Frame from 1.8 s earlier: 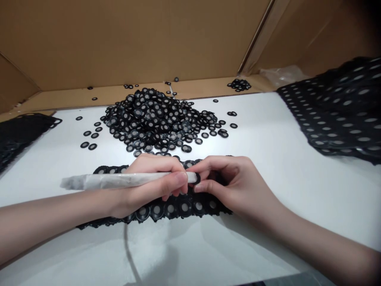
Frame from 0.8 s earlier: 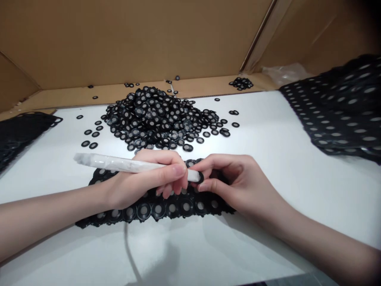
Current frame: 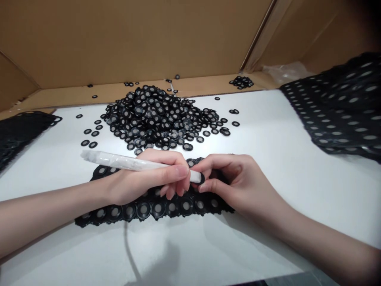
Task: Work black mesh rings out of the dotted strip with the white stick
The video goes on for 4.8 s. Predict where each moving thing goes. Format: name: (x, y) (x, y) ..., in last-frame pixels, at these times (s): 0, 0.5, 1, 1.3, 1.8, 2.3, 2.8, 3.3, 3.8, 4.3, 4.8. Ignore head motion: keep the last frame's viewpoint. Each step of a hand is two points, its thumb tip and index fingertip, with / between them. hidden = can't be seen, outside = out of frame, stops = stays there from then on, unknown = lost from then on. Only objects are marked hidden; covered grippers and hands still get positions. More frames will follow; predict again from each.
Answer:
white stick: (141, 165) (144, 161) (136, 166) (141, 166) (146, 161) (146, 160) (142, 160) (139, 165) (144, 164) (146, 161) (148, 161)
small black mesh ring: (201, 178) (200, 181) (200, 177) (202, 178) (201, 182) (202, 179) (200, 178) (201, 177) (203, 178) (202, 182) (201, 186)
left hand: (191, 170)/(181, 191) (189, 170)/(178, 190) (188, 167)/(179, 188) (191, 169)/(179, 189) (189, 170)/(178, 189) (186, 167)/(177, 186) (185, 165)/(175, 185) (188, 169)/(177, 189) (190, 170)/(179, 189) (190, 170)/(175, 189) (189, 170)/(172, 188)
right hand: (198, 182)/(192, 179) (198, 185)/(191, 181) (198, 183)/(192, 177) (199, 183)/(191, 178) (200, 187)/(192, 181) (199, 186)/(192, 179) (197, 184)/(193, 175) (197, 184)/(192, 175) (198, 186)/(194, 178) (198, 189)/(195, 183) (198, 191)/(193, 185)

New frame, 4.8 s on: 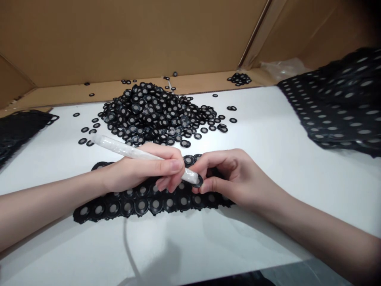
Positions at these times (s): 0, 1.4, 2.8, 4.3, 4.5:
white stick: (145, 157) (144, 156) (144, 158) (60, 149) (65, 163)
left hand: (185, 165)/(169, 184) (184, 165)/(169, 187) (185, 165)/(171, 186) (123, 134)/(124, 165) (127, 147)/(131, 179)
right hand: (195, 186)/(190, 180) (196, 186)/(189, 181) (194, 184)/(189, 180) (151, 116)/(158, 138) (150, 157)/(173, 185)

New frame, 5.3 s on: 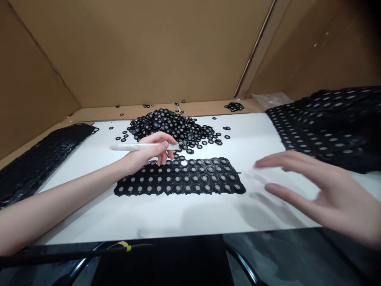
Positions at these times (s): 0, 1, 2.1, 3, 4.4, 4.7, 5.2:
white stick: (145, 147) (134, 166) (128, 154) (142, 162) (149, 157) stops
black dotted strip of rings: (180, 176) (174, 176) (174, 168) (174, 165) (177, 167) stops
left hand: (170, 142)/(174, 146) (164, 162)/(161, 162) (161, 152)/(154, 151) (175, 163)/(172, 168) (173, 154)/(170, 168) (174, 155)/(168, 169) (176, 160)/(162, 171)
right hand: (254, 179)/(255, 184) (179, 164)/(180, 166) (180, 168)/(191, 163) (188, 163)/(193, 161) (183, 165)/(184, 163) stops

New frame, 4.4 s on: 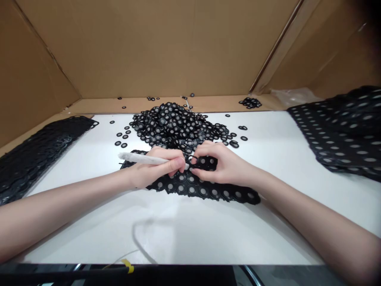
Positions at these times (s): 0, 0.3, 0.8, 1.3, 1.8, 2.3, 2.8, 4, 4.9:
white stick: (154, 160) (154, 161) (155, 163) (147, 157) (149, 173) (151, 175) (146, 170) (153, 180) (155, 155)
black dotted strip of rings: (189, 177) (189, 177) (190, 178) (190, 178) (191, 179) (189, 178) (191, 178) (191, 179) (197, 175)
left hand: (185, 159)/(179, 174) (186, 161)/(177, 177) (188, 167)/(169, 179) (182, 161)/(167, 180) (186, 176)/(168, 192) (189, 182)/(168, 195) (187, 177)/(165, 196) (191, 189)/(168, 205) (188, 173)/(180, 168)
right hand: (193, 171)/(195, 168) (193, 171)/(196, 170) (193, 172)/(195, 170) (195, 182)/(197, 170) (197, 185)/(199, 174) (195, 188)/(196, 175) (196, 194)/(187, 165) (200, 196)/(184, 169) (196, 161)/(198, 161)

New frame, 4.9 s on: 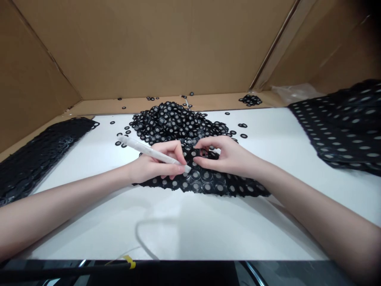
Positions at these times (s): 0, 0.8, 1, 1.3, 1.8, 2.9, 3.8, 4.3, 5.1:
white stick: (155, 153) (160, 150) (159, 152) (162, 150) (162, 145) (164, 143) (166, 149) (163, 142) (165, 148)
left hand: (188, 170)/(180, 165) (190, 159)/(184, 156) (189, 160)/(186, 159) (191, 163)/(188, 160) (192, 160)/(193, 154) (189, 141)/(182, 164) (191, 146)/(193, 164) (184, 134)/(181, 162) (190, 144)/(183, 167)
right hand: (195, 159)/(197, 159) (199, 160)/(198, 159) (199, 160)/(197, 159) (198, 160)/(197, 159) (199, 161)/(197, 159) (195, 161)/(199, 160) (197, 161)/(200, 160) (195, 169)/(201, 163) (196, 170)/(205, 164)

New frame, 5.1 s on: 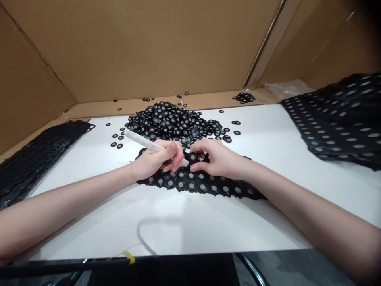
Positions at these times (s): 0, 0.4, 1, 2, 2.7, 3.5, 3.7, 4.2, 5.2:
white stick: (157, 148) (157, 150) (155, 152) (146, 147) (153, 164) (149, 164) (149, 174) (151, 182) (151, 141)
left hand: (179, 143)/(175, 165) (187, 147)/(173, 169) (182, 148)/(172, 169) (169, 136)/(163, 167) (190, 168)/(168, 189) (181, 161)/(170, 187) (185, 175)/(168, 203) (192, 185)/(173, 210) (175, 131)/(170, 159)
right hand: (190, 168)/(198, 162) (191, 168)/(198, 162) (191, 167)/(197, 160) (192, 178)/(191, 161) (196, 180)/(195, 168) (191, 193)/(186, 163) (196, 197)/(183, 162) (199, 198)/(188, 174) (192, 159)/(196, 161)

